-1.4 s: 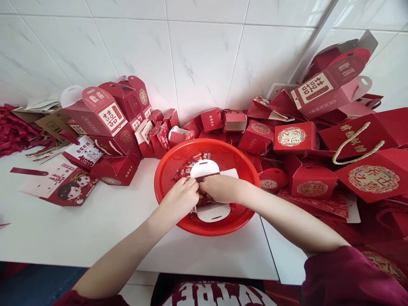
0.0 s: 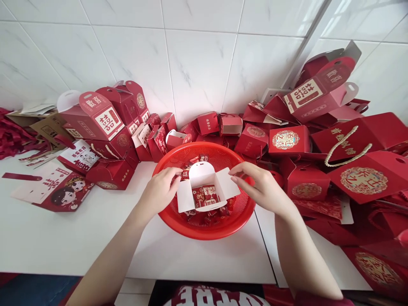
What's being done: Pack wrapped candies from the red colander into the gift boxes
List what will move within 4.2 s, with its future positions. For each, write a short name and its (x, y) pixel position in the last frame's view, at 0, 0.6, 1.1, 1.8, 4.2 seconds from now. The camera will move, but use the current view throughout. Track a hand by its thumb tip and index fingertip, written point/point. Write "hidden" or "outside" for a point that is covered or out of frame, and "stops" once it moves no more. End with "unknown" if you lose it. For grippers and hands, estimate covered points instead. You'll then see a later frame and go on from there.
red gift box with rounded flaps and cream label: (206, 192) (209, 191) (207, 193) (207, 192) (90, 161)
left hand: (179, 178)/(183, 173) (190, 191)/(198, 178) (190, 198)/(204, 192) (207, 193)/(210, 174) (111, 166)/(66, 153)
right hand: (236, 177)/(231, 176) (224, 218)/(223, 177) (216, 195)/(211, 177) (215, 208)/(209, 193) outside

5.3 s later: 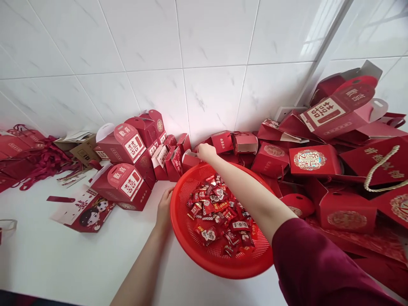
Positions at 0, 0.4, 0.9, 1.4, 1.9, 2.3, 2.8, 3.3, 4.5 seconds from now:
red gift box with white interior and ribbon ends: (191, 159) (191, 159) (191, 157) (219, 168) (222, 198) (222, 192) (232, 192) (230, 189) (225, 216)
left hand: (178, 196)/(180, 189) (178, 197)/(180, 190) (178, 199)/(181, 192) (172, 192)/(173, 188) (205, 190)/(195, 194) (203, 180)/(196, 190) (220, 189)/(218, 195) (215, 182)/(211, 172) (213, 198)/(217, 191)
right hand: (195, 154)/(197, 150) (207, 136)/(205, 137) (189, 153)/(191, 148) (246, 170)/(243, 173) (253, 203)/(242, 208) (260, 197)/(247, 203) (249, 182)/(255, 176) (253, 184)/(249, 175) (240, 236)/(235, 226)

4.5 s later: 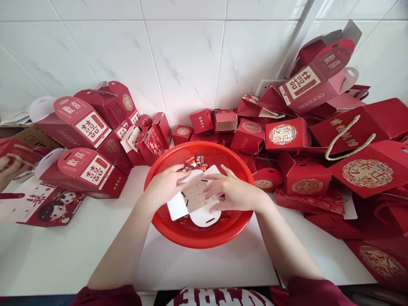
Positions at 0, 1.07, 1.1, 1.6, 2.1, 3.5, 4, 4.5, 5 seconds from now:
red gift box with white interior and ribbon ends: (200, 197) (181, 164) (181, 164) (179, 168) (167, 161) (201, 205) (199, 209) (187, 185) (145, 145)
red wrapped candy with gold lettering: hidden hidden hidden hidden hidden (201, 211) (194, 200) (186, 188) (160, 157)
left hand: (187, 181)/(192, 174) (162, 157)/(158, 165) (162, 157)/(159, 165) (162, 160)/(160, 157) (149, 161)/(147, 167) (190, 190)/(190, 194) (191, 190)/(181, 195) (172, 169)/(168, 176) (125, 151)/(123, 161)
right hand: (212, 214)/(206, 206) (218, 184)/(212, 187) (215, 187)/(210, 191) (213, 202)/(202, 197) (216, 212)/(206, 206) (219, 206)/(211, 206) unknown

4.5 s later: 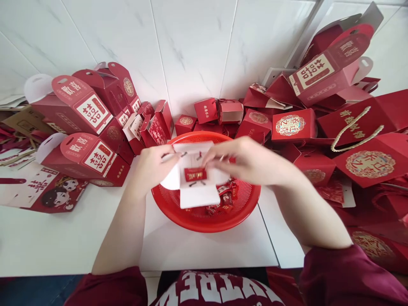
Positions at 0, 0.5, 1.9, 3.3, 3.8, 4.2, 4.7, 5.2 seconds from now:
red gift box with white interior and ribbon ends: (194, 173) (153, 130) (163, 139) (208, 163) (208, 163) (208, 163) (208, 163) (207, 177)
red wrapped candy with gold lettering: (195, 174) (168, 142) (172, 151) hidden hidden hidden hidden (206, 176)
dark red wrapped candy: hidden hidden hidden (221, 182) (220, 185) (221, 179) (218, 169) (229, 160)
left hand: (180, 156)/(176, 163) (133, 135)/(130, 145) (140, 138)/(137, 148) (222, 192)/(219, 182) (211, 184)/(218, 181) (214, 176)/(215, 171) (212, 172)/(212, 164) (195, 181)/(212, 162)
right hand: (213, 165)/(205, 171) (196, 155)/(191, 151) (204, 195)/(200, 189) (230, 187)/(225, 180) (233, 191)/(228, 190) (228, 190)/(225, 191) (224, 177)/(215, 164) (233, 166)/(223, 160)

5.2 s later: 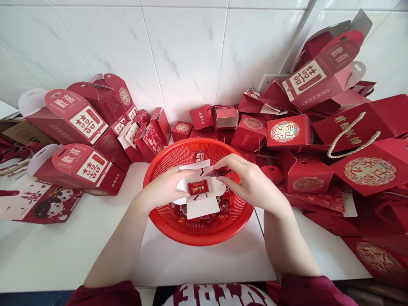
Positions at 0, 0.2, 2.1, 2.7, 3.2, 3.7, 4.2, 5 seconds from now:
red gift box with white interior and ribbon ends: (200, 188) (198, 188) (193, 207) (169, 154) (173, 151) (169, 152) (190, 187) (182, 190)
red wrapped candy with gold lettering: (198, 187) (196, 186) (190, 216) hidden hidden hidden hidden hidden
left hand: (188, 192)/(205, 172) (187, 192)/(203, 171) (183, 213)/(193, 200) (160, 167)/(154, 146) (166, 171)/(152, 140) (162, 176)/(150, 141) (177, 205)/(186, 180) (171, 208)/(164, 207)

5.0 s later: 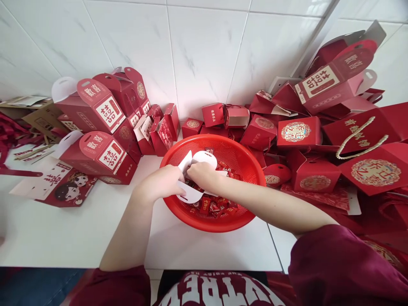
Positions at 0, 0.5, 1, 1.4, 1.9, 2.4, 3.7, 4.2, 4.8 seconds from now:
red gift box with white interior and ribbon ends: (196, 178) (197, 179) (201, 183) (202, 186) (205, 181) (203, 179) (203, 181) (203, 179) (203, 168)
left hand: (185, 194)/(179, 194) (185, 194)/(182, 193) (187, 185)/(191, 186) (194, 174)/(197, 175) (201, 167)/(210, 159) (192, 162)/(198, 164) (199, 174)/(204, 163) (211, 191)/(207, 165) (200, 175)/(200, 148)

